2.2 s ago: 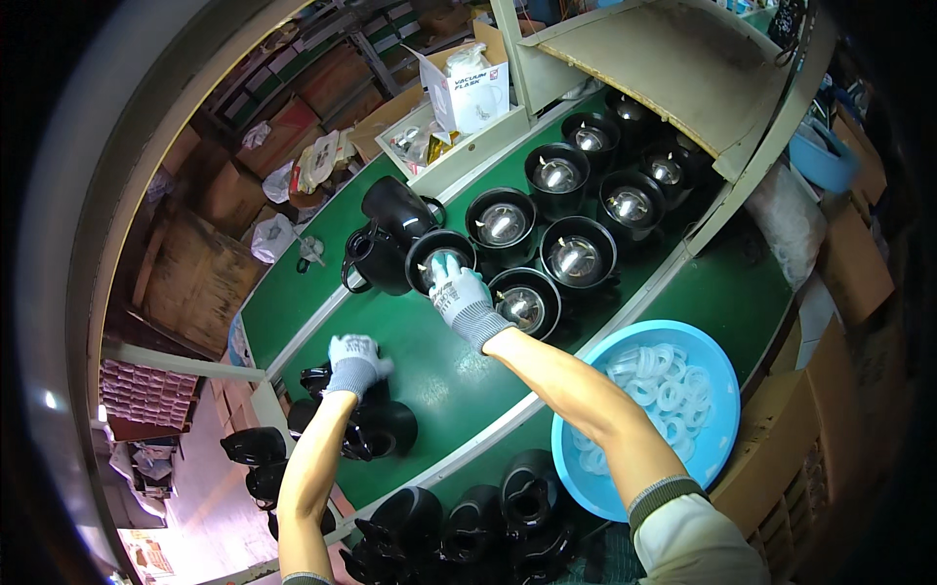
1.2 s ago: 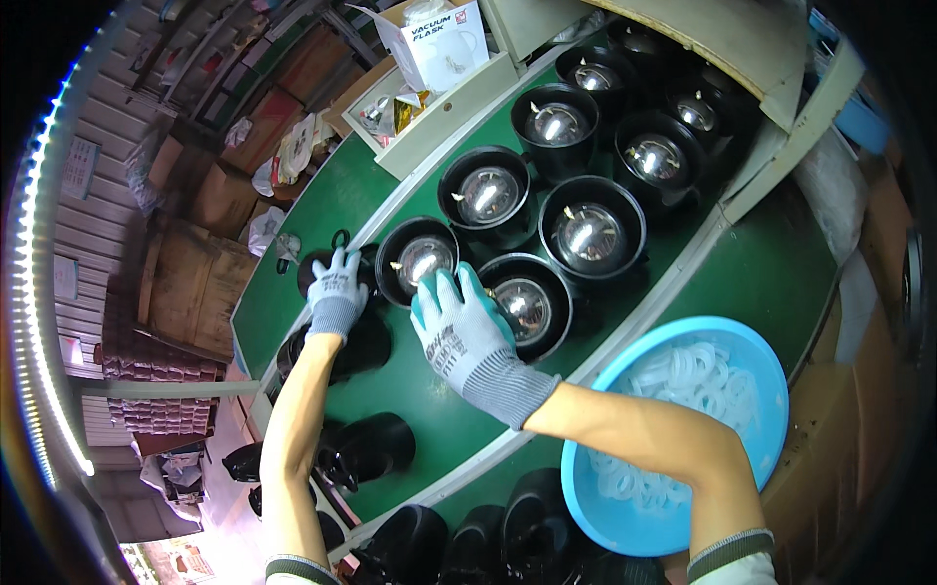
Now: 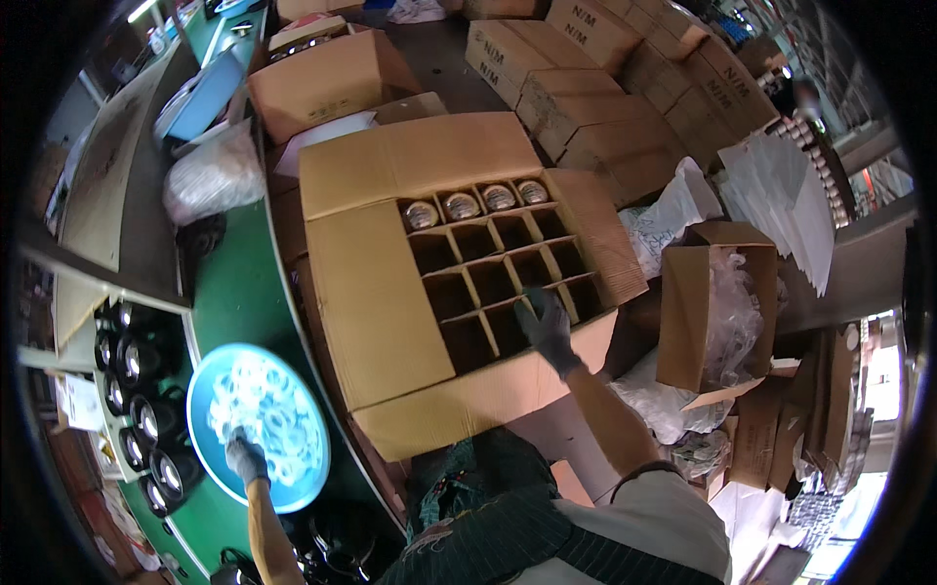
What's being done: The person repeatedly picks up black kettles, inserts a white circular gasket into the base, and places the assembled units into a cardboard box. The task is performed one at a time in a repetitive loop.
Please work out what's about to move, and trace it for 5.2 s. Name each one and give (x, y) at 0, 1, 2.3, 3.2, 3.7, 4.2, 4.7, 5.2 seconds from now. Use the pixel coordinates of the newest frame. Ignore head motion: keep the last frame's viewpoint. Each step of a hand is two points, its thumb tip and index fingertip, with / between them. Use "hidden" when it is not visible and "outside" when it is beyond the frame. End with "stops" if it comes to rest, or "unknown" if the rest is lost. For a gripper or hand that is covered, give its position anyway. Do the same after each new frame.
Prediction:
black kettle shell: hidden hidden hidden hidden (270, 557) (270, 557) (277, 544) (283, 531)
silver glass flask liner: (499, 196) (497, 182) outside outside (263, 580) (254, 569) (238, 558) (252, 526)
bunch of white ring gaskets: (239, 434) (242, 466) outside outside outside outside outside (311, 537)
left hand: (246, 443)/(239, 432) (239, 461)/(229, 448) outside outside outside outside outside (313, 541)/(271, 541)
right hand: (513, 305)/(522, 289) (516, 188)/(525, 157) (293, 553)/(244, 510) (273, 558)/(225, 515) (287, 545)/(274, 527) (280, 520)/(271, 515) (244, 510)/(254, 513) (261, 474)/(263, 481)

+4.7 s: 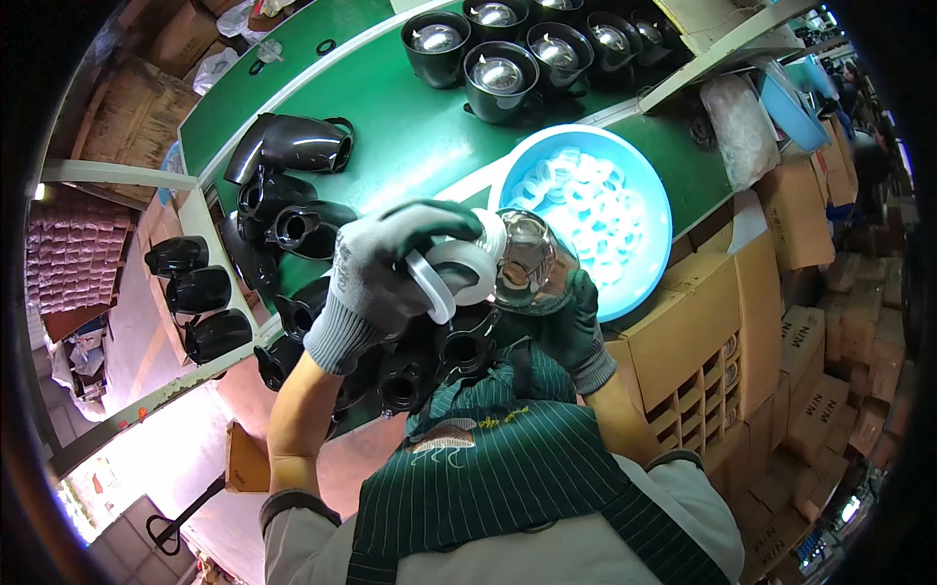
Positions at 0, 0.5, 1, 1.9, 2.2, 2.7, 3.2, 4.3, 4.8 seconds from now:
black kettle shell: (463, 262) (470, 262) (471, 301) (478, 184) (426, 99) (444, 98) stops
silver glass flask liner: (527, 263) (560, 268) hidden hidden hidden hidden hidden hidden hidden
silver glass flask liner: hidden hidden hidden hidden hidden hidden (745, 432) (761, 417) (612, 421)
bunch of white ring gaskets: (451, 278) (467, 297) (360, 400) (391, 251) (385, 263) (477, 349) (564, 426) (658, 402) (555, 415)
left hand: (463, 288)/(457, 231) (461, 300)/(434, 235) (361, 373)/(330, 251) (399, 232)/(366, 162) (390, 257)/(390, 233) (475, 460)/(510, 435) (577, 423)/(584, 420) (671, 387)/(673, 380) (567, 400)/(580, 378)
right hand: (590, 271)/(530, 247) (621, 286)/(567, 256) (591, 310)/(550, 267) (533, 249)/(545, 207) (430, 140)/(425, 125) (460, 239)/(475, 203) (677, 428)/(683, 428) (757, 437)/(763, 438) (646, 459)/(650, 399)

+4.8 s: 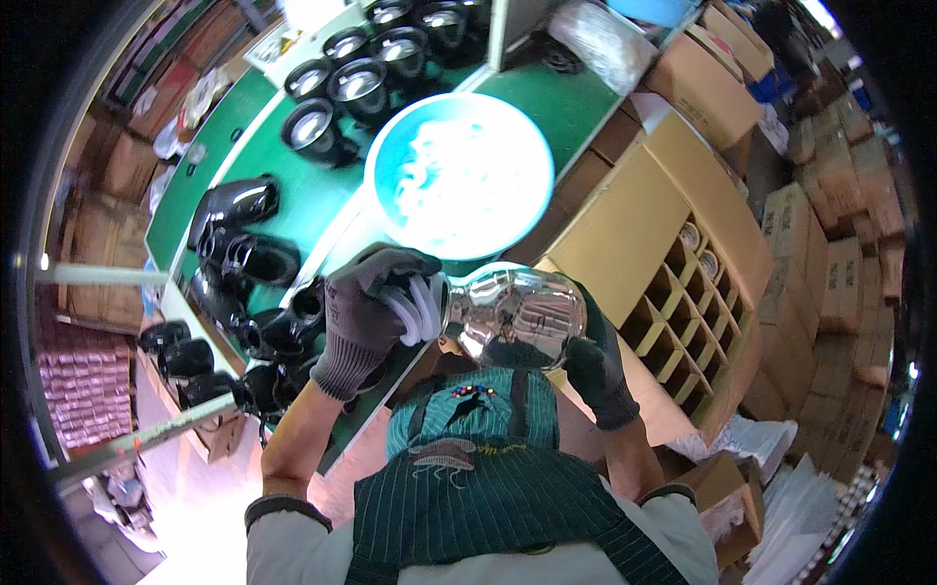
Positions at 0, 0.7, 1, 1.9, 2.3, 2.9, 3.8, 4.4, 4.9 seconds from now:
black kettle shell: (268, 260) (268, 260) (256, 256) (330, 245) (338, 246) (239, 151) (277, 115) stops
silver glass flask liner: (515, 314) (392, 287) (391, 232) (296, 240) (305, 247) hidden hidden hidden hidden
bunch of white ring gaskets: (417, 309) (290, 345) (242, 276) (214, 297) (224, 311) (237, 248) (368, 289) (491, 324) (533, 325)
left hand: (425, 290)/(420, 260) (302, 318)/(278, 289) (246, 262)/(217, 243) (249, 281)/(208, 195) (253, 302)/(210, 204) (236, 235)/(213, 221) (330, 386)/(360, 347) (487, 327)/(488, 310) (536, 330)/(535, 313)
right hand: (572, 339)/(562, 283) (423, 326)/(446, 239) (441, 224)/(413, 223) (376, 254)/(366, 215) (386, 279)/(382, 218) (268, 166)/(266, 138) (377, 201)/(385, 172) (692, 279)/(708, 278) (692, 263)/(715, 259)

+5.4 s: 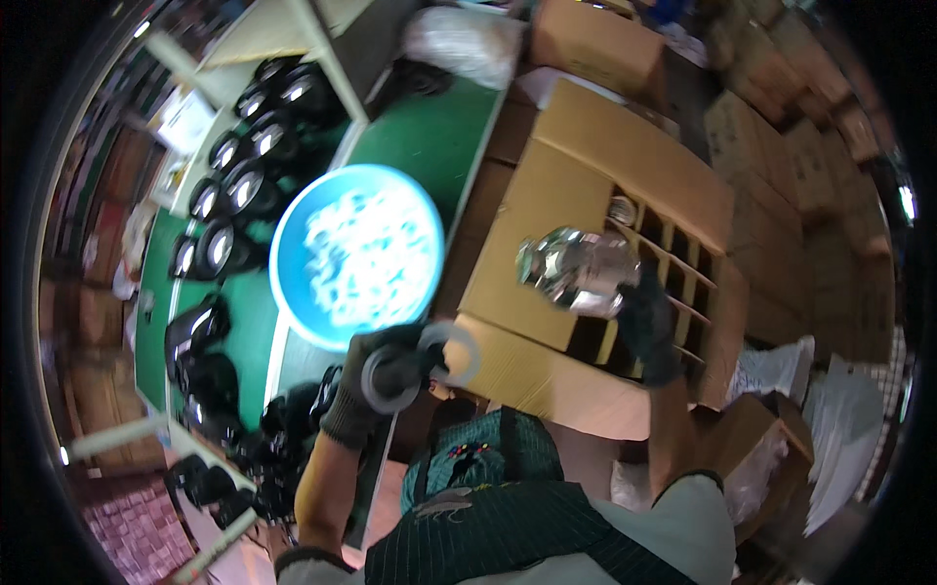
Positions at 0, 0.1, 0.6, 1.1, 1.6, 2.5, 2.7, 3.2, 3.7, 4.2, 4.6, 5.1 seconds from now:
black kettle shell: (201, 325) (201, 325) (201, 325) (201, 325) (202, 327) (241, 376) (249, 389) (236, 391) (241, 333) (213, 299) stops
silver glass flask liner: (581, 271) (508, 319) (329, 417) (295, 394) (259, 333) (225, 388) (217, 403) (208, 401) hidden hidden hidden hidden
bunch of white ring gaskets: (417, 366) (386, 376) (265, 467) (238, 470) (224, 467) (199, 462) (222, 475) (217, 474) (259, 405) (266, 432) hidden hidden
left hand: (424, 367)/(428, 337) (395, 373)/(397, 344) (275, 469)/(263, 437) (244, 446)/(216, 421) (207, 342)/(195, 313) (180, 438)/(169, 388) (218, 457)/(184, 396) (224, 462)/(172, 391) (245, 392)/(238, 377) (268, 419)/(260, 407) (319, 497)/(321, 466) (389, 430)/(408, 413)
right hand: (620, 286)/(626, 252) (558, 332)/(558, 294) (363, 412)/(350, 371) (326, 371)/(317, 370) (286, 309)/(282, 312) (294, 340)/(283, 344) (277, 366)/(267, 347) (269, 400)/(250, 361) (270, 347)/(273, 312) (229, 315)/(221, 313) (247, 347)/(234, 327) (607, 241)/(624, 232)

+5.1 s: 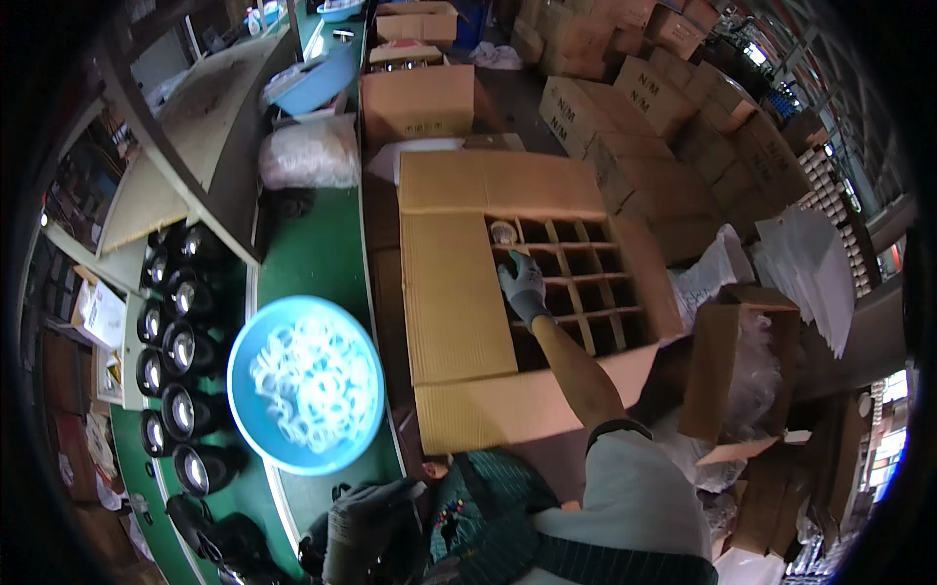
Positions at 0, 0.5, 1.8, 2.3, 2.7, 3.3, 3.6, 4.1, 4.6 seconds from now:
black kettle shell: (226, 553) (226, 553) (226, 553) (226, 553) (226, 553) (206, 575) (255, 567) (269, 563) (226, 533)
silver glass flask liner: (502, 234) (501, 235) (351, 506) (272, 525) (264, 514) (265, 493) (260, 521) (255, 580) hidden
left hand: (407, 508)/(414, 485) (442, 445)/(443, 420) (314, 565)/(302, 542) (264, 567)/(209, 555) (266, 558)/(215, 529) outside outside outside/(205, 584) (252, 578)/(209, 568)
right hand: (500, 266)/(510, 250) (486, 249)/(495, 237) (377, 474)/(355, 467) (280, 481)/(281, 506) (279, 466)/(281, 501) (275, 454)/(277, 470) (293, 526)/(269, 512) (324, 536)/(291, 520) (288, 523)/(268, 489)

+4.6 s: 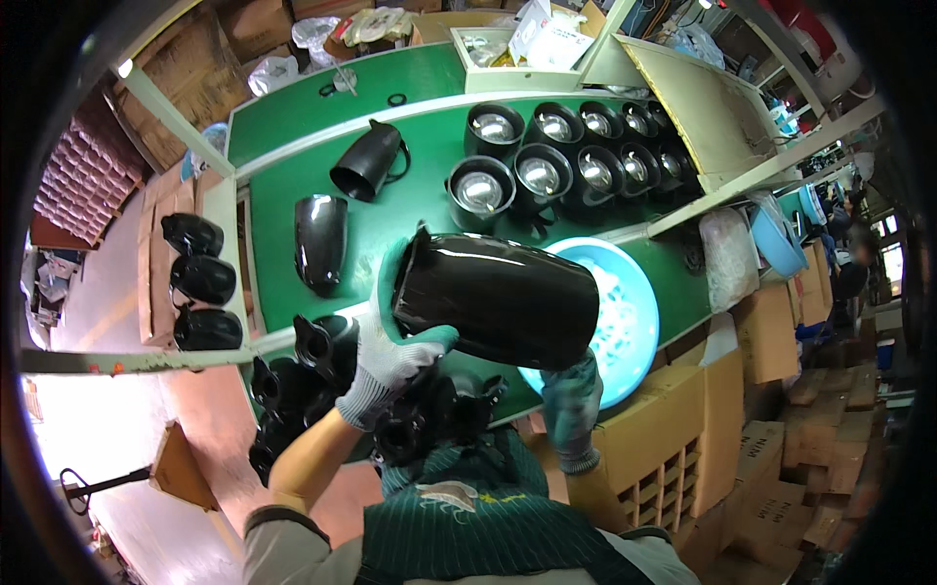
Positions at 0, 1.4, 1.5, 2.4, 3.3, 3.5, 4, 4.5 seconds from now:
black kettle shell: (495, 297) (438, 132) (449, 137) stops
black kettle shell: (367, 161) (313, 219) (316, 215) (328, 226) stops
bunch of white ring gaskets: hidden hidden hidden (564, 288) (636, 360) (638, 364) (644, 388) (592, 459)
cardboard box flap: (654, 402) (654, 402) (654, 402) (645, 431) (666, 357) (672, 363) (680, 374) (680, 374)
left hand: (452, 344)/(408, 249) (324, 256)/(297, 212) (351, 261)/(337, 222) (564, 298)/(563, 282) (637, 362)/(641, 349) (637, 366)/(641, 352) (647, 390)/(647, 373) (589, 465)/(604, 426)
right hand: (530, 379)/(553, 346) (432, 151)/(437, 139) (424, 181)/(436, 160) (631, 474)/(626, 477) (608, 432)/(627, 419) (600, 467)/(616, 449) (617, 476)/(633, 455) (638, 508)/(641, 467)

